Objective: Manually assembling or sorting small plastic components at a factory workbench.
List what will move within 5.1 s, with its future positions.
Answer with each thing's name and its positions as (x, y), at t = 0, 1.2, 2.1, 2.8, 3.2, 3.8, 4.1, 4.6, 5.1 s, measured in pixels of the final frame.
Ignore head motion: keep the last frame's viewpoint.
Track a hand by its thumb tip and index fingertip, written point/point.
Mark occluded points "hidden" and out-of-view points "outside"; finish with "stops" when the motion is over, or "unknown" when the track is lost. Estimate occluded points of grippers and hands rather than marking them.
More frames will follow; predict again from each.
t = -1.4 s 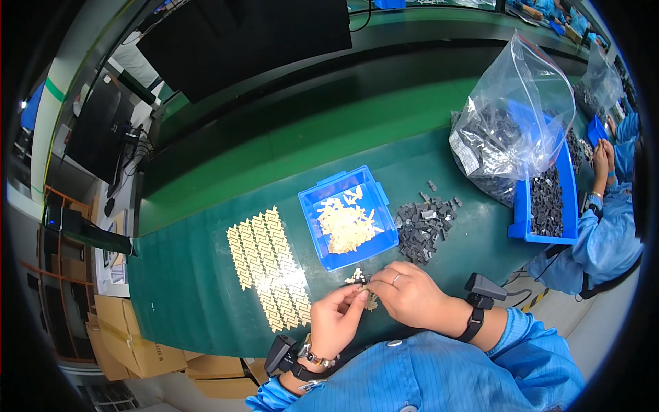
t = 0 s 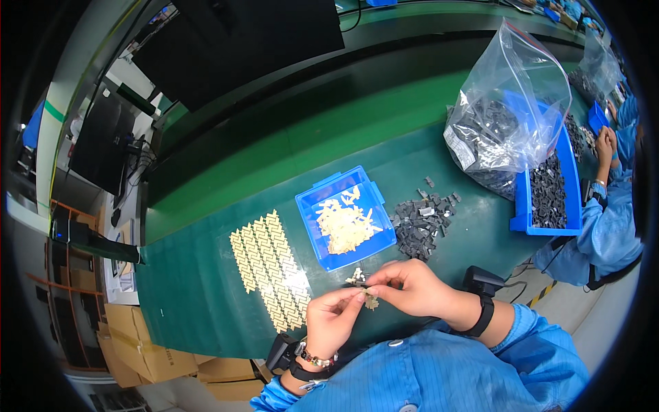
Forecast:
small black adhesive strip: (364, 287) (350, 266) (346, 255) (351, 259) (359, 253) (376, 245) (380, 287) (394, 291) (399, 296)
left hand: (360, 296)/(362, 289) (344, 272)/(345, 268) (342, 262)/(337, 256) (347, 263)/(347, 258) (331, 253)/(334, 252) (322, 244)/(323, 239) (360, 280)/(370, 287) (386, 299)/(389, 295) (391, 303)/(392, 296)
right hand: (371, 290)/(367, 284) (363, 267)/(360, 264) (356, 258)/(354, 256) (360, 264)/(356, 264) (367, 260)/(365, 259) (390, 248)/(384, 246) (397, 291)/(390, 288) (401, 300)/(401, 293) (402, 302)/(404, 299)

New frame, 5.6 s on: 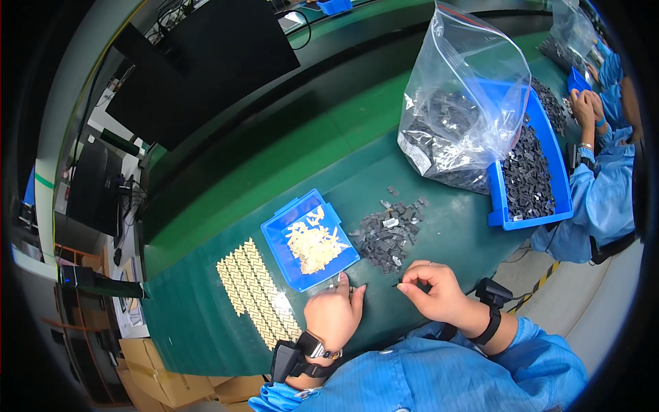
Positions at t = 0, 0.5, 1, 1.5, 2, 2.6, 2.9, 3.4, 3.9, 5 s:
small black adhesive strip: (395, 285) (404, 277) (408, 275) (419, 269) (417, 269) (419, 270) (417, 272) (417, 273) (432, 220) (342, 265)
left hand: (359, 291)/(342, 279) (363, 295)/(342, 278) (398, 323)/(388, 301) (401, 333)/(398, 334) (379, 324)/(383, 322) (292, 254)/(293, 241) (281, 255)/(265, 236) (274, 259)/(255, 238) (277, 270)/(258, 249) (346, 306)/(341, 299)
right hand: (399, 287)/(404, 287) (409, 282)/(412, 281) (413, 278)/(415, 279) (421, 273)/(424, 275) (421, 275)/(424, 276) (422, 274)/(424, 275) (419, 276)/(423, 276) (419, 277)/(423, 278) (431, 245)/(432, 226) (348, 295)/(340, 269)

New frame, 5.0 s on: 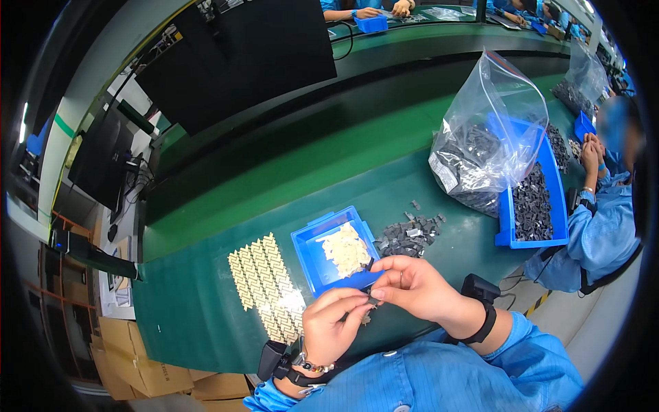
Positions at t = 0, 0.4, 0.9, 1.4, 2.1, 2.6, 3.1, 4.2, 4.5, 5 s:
small black adhesive strip: (369, 266) (365, 290) (363, 296) (363, 298) hidden hidden hidden hidden hidden hidden
dark gray plastic housing: (370, 295) (357, 298) (358, 302) (360, 304) (363, 308) (366, 313) (366, 309) (379, 317) (390, 324) (418, 314)
left hand: (367, 305)/(364, 298) (351, 304)/(349, 299) (349, 307)/(348, 301) (351, 309)/(351, 302) (353, 314)/(356, 307) (360, 317)/(359, 311) (357, 312)/(358, 306) (368, 329)/(368, 316) (378, 332)/(377, 322) (384, 343)/(378, 308)
right hand: (373, 294)/(364, 270) (367, 300)/(367, 300) (366, 305)/(365, 304) (367, 305)/(368, 304) (369, 308)/(371, 311) (370, 312)/(374, 314) (366, 304)/(374, 307) (388, 325)/(383, 308) (399, 329)/(392, 317) (423, 320)/(424, 309)

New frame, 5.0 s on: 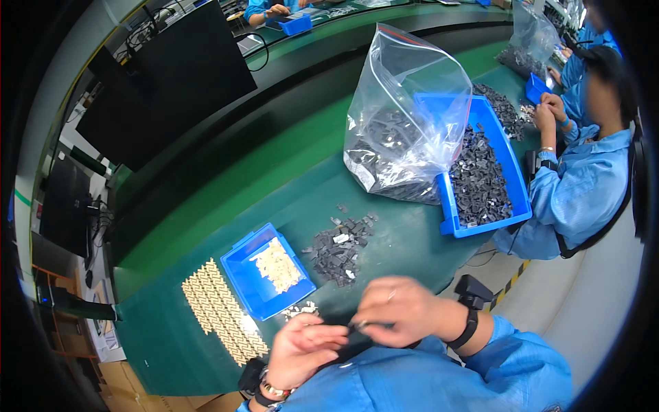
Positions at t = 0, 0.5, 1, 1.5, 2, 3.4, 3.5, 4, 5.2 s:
small black adhesive strip: hidden hidden hidden (310, 318) (277, 310) (276, 306) (276, 305) (273, 301) (288, 308)
left hand: (332, 355)/(318, 321) (250, 310)/(241, 297) (259, 317)/(248, 305) (299, 336)/(294, 330) (283, 319)/(282, 313) (274, 310)/(276, 308) (274, 310)/(276, 308) (267, 307)/(271, 303) (272, 309)/(273, 307)
right hand: (363, 330)/(359, 321) (443, 225)/(445, 206) (333, 310)/(327, 302) (327, 325)/(316, 315) (290, 319)/(276, 309) (290, 307)/(279, 300) (290, 304)/(278, 296) (286, 300)/(278, 296) (294, 310)/(293, 309)

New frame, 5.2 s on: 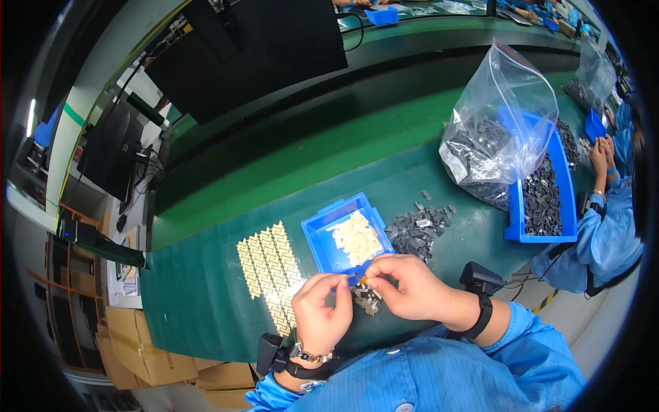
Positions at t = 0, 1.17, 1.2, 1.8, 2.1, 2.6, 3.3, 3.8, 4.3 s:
small black adhesive strip: (362, 280) (398, 293) (400, 294) (442, 204) (434, 229) (396, 277) (385, 268) (371, 294) (371, 296)
dark gray plastic housing: hidden hidden hidden hidden (433, 251) (393, 289) (375, 300) (369, 300) (369, 302)
left hand: (344, 280)/(345, 278) (390, 302)/(397, 290) (393, 304)/(400, 291) (393, 304)/(396, 291) (393, 296)/(394, 280) (387, 300)/(384, 291) (370, 303)/(364, 299) (359, 303)/(359, 305) (360, 304)/(359, 306)
right hand: (369, 283)/(367, 283) (406, 294)/(405, 289) (406, 295)/(406, 292) (447, 229)/(448, 206) (433, 255)/(438, 227) (402, 290)/(403, 269) (386, 303)/(386, 268) (375, 302)/(375, 298) (376, 304)/(376, 300)

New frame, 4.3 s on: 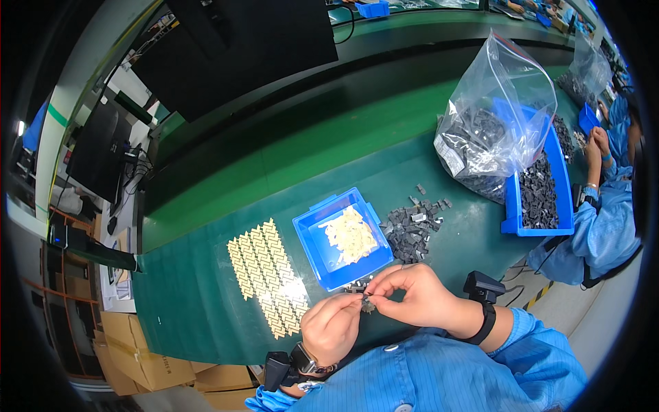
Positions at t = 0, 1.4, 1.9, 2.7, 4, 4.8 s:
dark gray plastic housing: (366, 301) (375, 309) (398, 306) hidden hidden hidden
small black adhesive strip: hidden hidden hidden hidden (380, 286) (347, 283)
left hand: (356, 303)/(355, 306) (370, 308)/(364, 311) (391, 304)/(376, 305) (346, 296)/(334, 299) (358, 315)/(352, 319) (348, 287)/(356, 284)
right hand: (372, 303)/(372, 299) (384, 315)/(374, 304) (402, 314)/(398, 301) (450, 263)/(448, 257) (392, 293)/(389, 286) (363, 291)/(353, 283)

